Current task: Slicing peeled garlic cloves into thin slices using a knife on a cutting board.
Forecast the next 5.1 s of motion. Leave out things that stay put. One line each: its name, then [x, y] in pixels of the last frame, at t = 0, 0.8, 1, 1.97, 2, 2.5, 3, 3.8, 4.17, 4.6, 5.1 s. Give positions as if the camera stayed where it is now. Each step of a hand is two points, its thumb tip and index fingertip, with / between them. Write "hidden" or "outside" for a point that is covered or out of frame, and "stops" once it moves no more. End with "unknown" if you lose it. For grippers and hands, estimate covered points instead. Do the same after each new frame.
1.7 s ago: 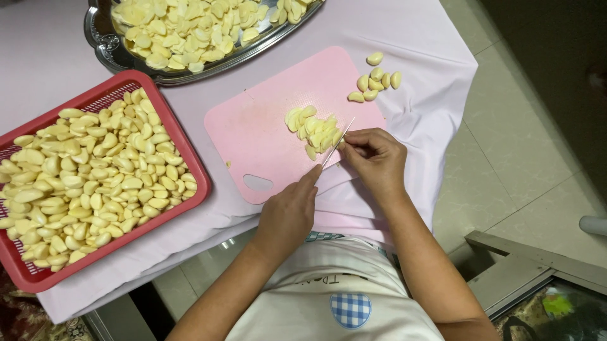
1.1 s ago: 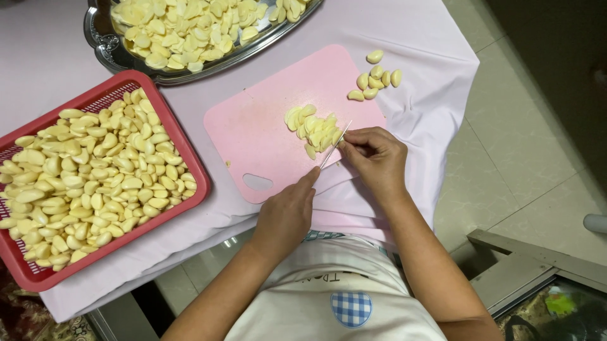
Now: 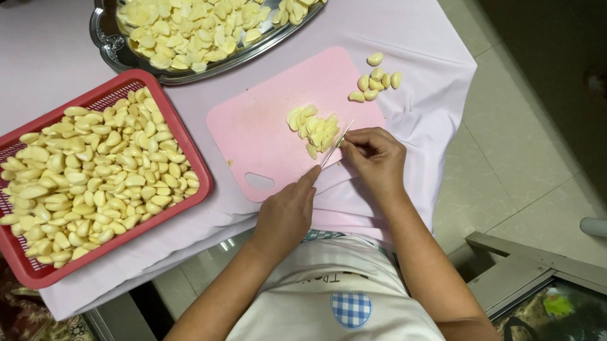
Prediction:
small kitchen knife: [333, 150] [335, 147] [338, 143] [331, 154] [331, 154] [337, 146] [327, 155] [332, 153] [336, 148] [338, 143] [321, 157]
peeled garlic clove: [342, 141] [343, 142] [343, 140] [344, 139] [343, 140] [343, 140] [343, 140] [344, 140] [343, 139] [342, 139] [353, 91]
left hand: [310, 194]/[313, 171] [313, 189]/[318, 166] [316, 185]/[321, 161] [307, 197]/[312, 175] [307, 197]/[312, 175] [315, 187]/[319, 165] [308, 188]/[312, 167] [310, 194]/[314, 172] [314, 189]/[318, 166] [316, 179]/[322, 158] [303, 185]/[303, 162]
right hand: [344, 144]/[347, 137] [343, 143]/[348, 136] [344, 143]/[348, 136] [344, 143]/[349, 137] [344, 143]/[349, 137] [343, 142]/[349, 136] [345, 142]/[349, 136] [346, 142]/[349, 137] [346, 142]/[350, 137] [344, 144]/[344, 137] [349, 96]/[356, 85]

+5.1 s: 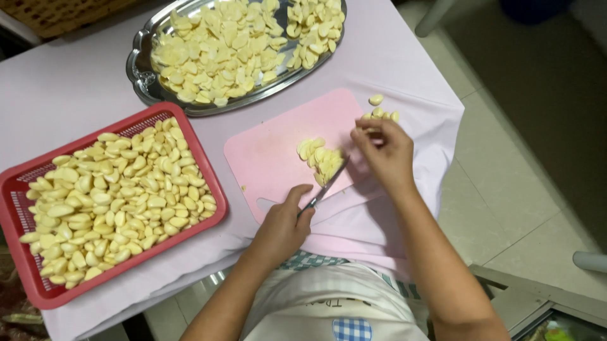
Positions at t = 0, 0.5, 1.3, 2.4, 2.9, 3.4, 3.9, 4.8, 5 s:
small kitchen knife: [327, 186] [324, 191] [330, 190] [339, 178] [338, 181] [339, 179] [340, 176] [337, 182] [337, 182]
peeled garlic clove: [357, 127] [337, 11] hidden hidden hidden hidden hidden hidden hidden
peeled garlic clove: [376, 99] [376, 99] [384, 87] [346, 172] stops
left hand: [310, 211]/[310, 189] [308, 217]/[310, 195] [313, 221]/[314, 196] [316, 218]/[321, 196] [318, 222]/[321, 201] [319, 219]/[323, 199] [322, 215]/[326, 195] [316, 222]/[320, 200] [317, 221]/[321, 201]
right hand: [353, 131]/[359, 122] [336, 19]/[337, 1] [389, 80]/[380, 82] [345, 176]/[353, 168] stops

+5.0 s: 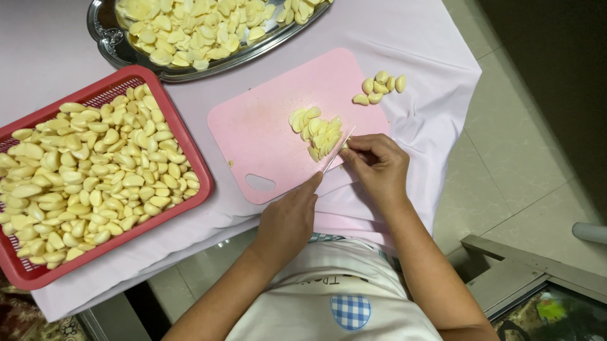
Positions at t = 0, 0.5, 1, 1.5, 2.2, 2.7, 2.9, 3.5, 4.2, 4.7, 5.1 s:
small kitchen knife: [334, 156] [340, 148] [334, 149] [333, 157] [339, 150] [336, 151] [332, 152] [336, 155] [342, 146] [338, 150] [335, 156]
left hand: [311, 199]/[315, 177] [318, 189]/[322, 166] [316, 186]/[319, 163] [308, 202]/[313, 178] [317, 192]/[322, 169] [314, 185]/[322, 162] [311, 189]/[317, 166] [312, 196]/[318, 173] [321, 185]/[325, 163] [314, 191]/[319, 167] [311, 197]/[317, 173]

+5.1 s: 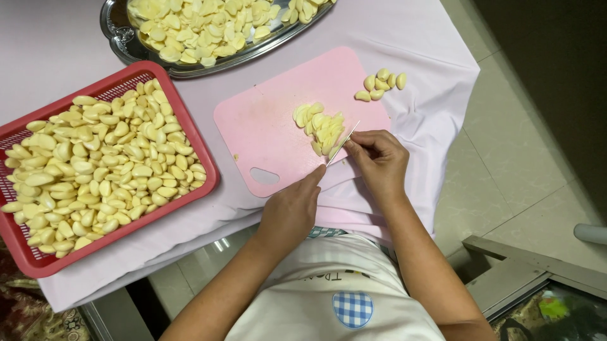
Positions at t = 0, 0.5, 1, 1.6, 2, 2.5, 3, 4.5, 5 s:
small kitchen knife: [338, 151] [337, 152] [343, 141] [343, 146] [338, 152] [340, 149] [346, 143] [323, 165] [323, 163]
peeled garlic clove: [348, 139] [348, 140] [348, 138] [349, 138] [349, 139] [349, 140] [350, 139] outside hidden
left hand: [315, 191]/[320, 167] [317, 188]/[323, 166] [323, 179]/[328, 156] [316, 188]/[323, 164] [312, 193]/[318, 171] [316, 188]/[322, 166] [320, 181]/[327, 158] [307, 189]/[310, 164] [308, 187]/[308, 162]
right hand: [348, 142]/[353, 137] [348, 143]/[353, 137] [347, 142]/[353, 138] [349, 142]/[354, 138] [349, 142]/[354, 137] [349, 141]/[354, 136] [350, 142]/[354, 133] outside [386, 77]/[377, 69]

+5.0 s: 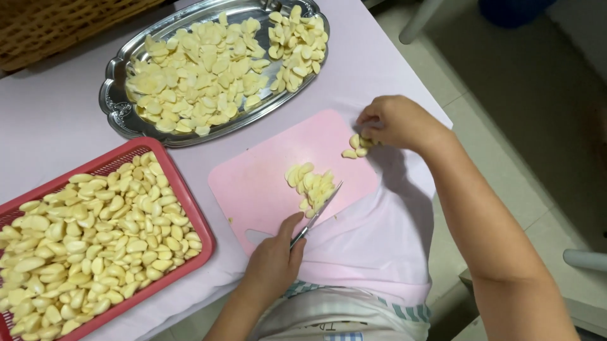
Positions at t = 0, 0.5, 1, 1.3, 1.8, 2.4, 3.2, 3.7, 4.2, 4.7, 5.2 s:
small kitchen knife: [316, 216] [313, 219] [327, 204] [327, 205] [329, 207] [332, 202] [333, 202] [331, 203] [335, 194] [322, 200] [323, 203]
peeled garlic clove: [366, 134] [365, 155] [339, 190] [337, 193] [337, 193] [337, 193] [338, 194] [339, 194] [338, 194] [338, 194] [334, 190]
left hand: [303, 242]/[301, 216] [300, 245]/[301, 220] [313, 239]/[313, 216] [311, 246]/[312, 221] [309, 250]/[312, 228] [314, 241]/[317, 220] [315, 245]/[317, 221] [312, 246]/[316, 223] [319, 234]/[321, 212] [310, 232]/[312, 207] [309, 237]/[312, 213]
right hand: [368, 133]/[360, 125] [364, 166]/[363, 146] [336, 199]/[343, 184] [337, 200]/[343, 189] [336, 199]/[343, 191] [336, 199]/[343, 191] [337, 199]/[343, 191] [337, 200]/[343, 192] [337, 199]/[343, 191] [339, 198]/[342, 190] [340, 195]/[337, 184]

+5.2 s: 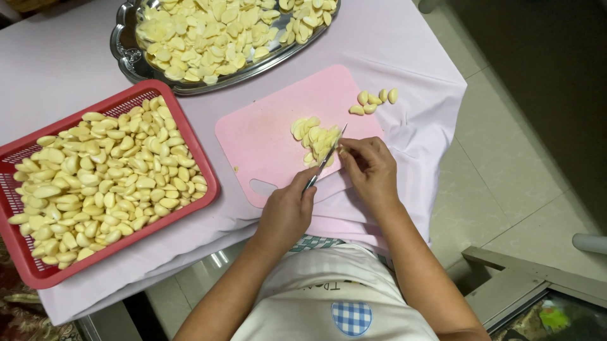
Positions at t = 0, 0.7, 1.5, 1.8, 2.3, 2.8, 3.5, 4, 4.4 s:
small kitchen knife: [327, 157] [332, 159] [332, 159] [334, 159] [332, 162] [333, 161] [339, 150] [330, 163] [332, 164]
left hand: [311, 189]/[315, 168] [312, 202]/[315, 179] [313, 197]/[317, 176] [312, 201]/[316, 178] [311, 202]/[314, 180] [314, 202]/[317, 181] [322, 188]/[326, 167] [312, 200]/[315, 177] [312, 204]/[316, 181]

